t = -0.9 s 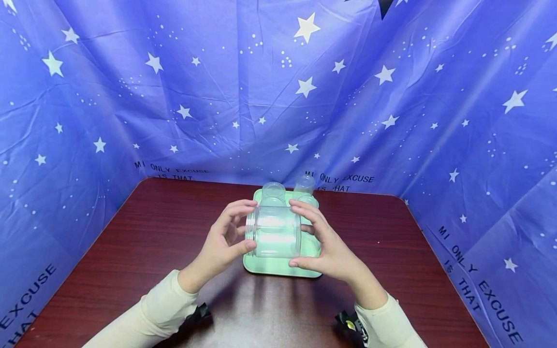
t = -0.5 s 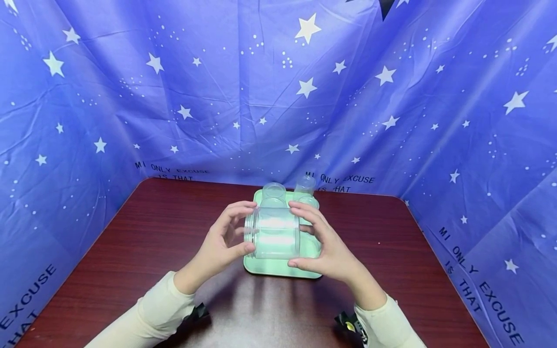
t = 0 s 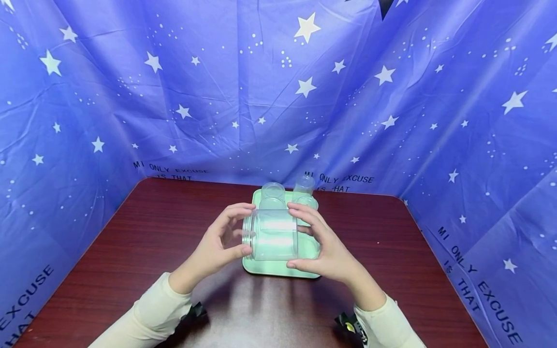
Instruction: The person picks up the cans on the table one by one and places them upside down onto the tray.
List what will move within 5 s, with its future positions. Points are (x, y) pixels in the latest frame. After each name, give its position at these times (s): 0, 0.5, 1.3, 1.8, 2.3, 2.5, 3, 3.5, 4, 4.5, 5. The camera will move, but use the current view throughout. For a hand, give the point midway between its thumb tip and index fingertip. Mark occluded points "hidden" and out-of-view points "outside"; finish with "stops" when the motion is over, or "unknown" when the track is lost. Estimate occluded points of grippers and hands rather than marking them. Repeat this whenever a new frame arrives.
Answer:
left hand: (260, 231) (259, 231) (254, 227) (247, 221) (245, 217) (245, 217) (244, 216) (242, 214) stops
right hand: (298, 241) (298, 239) (299, 232) (295, 227) (290, 223) (286, 221) (277, 221) (273, 222) (270, 228) (268, 233) (268, 236)

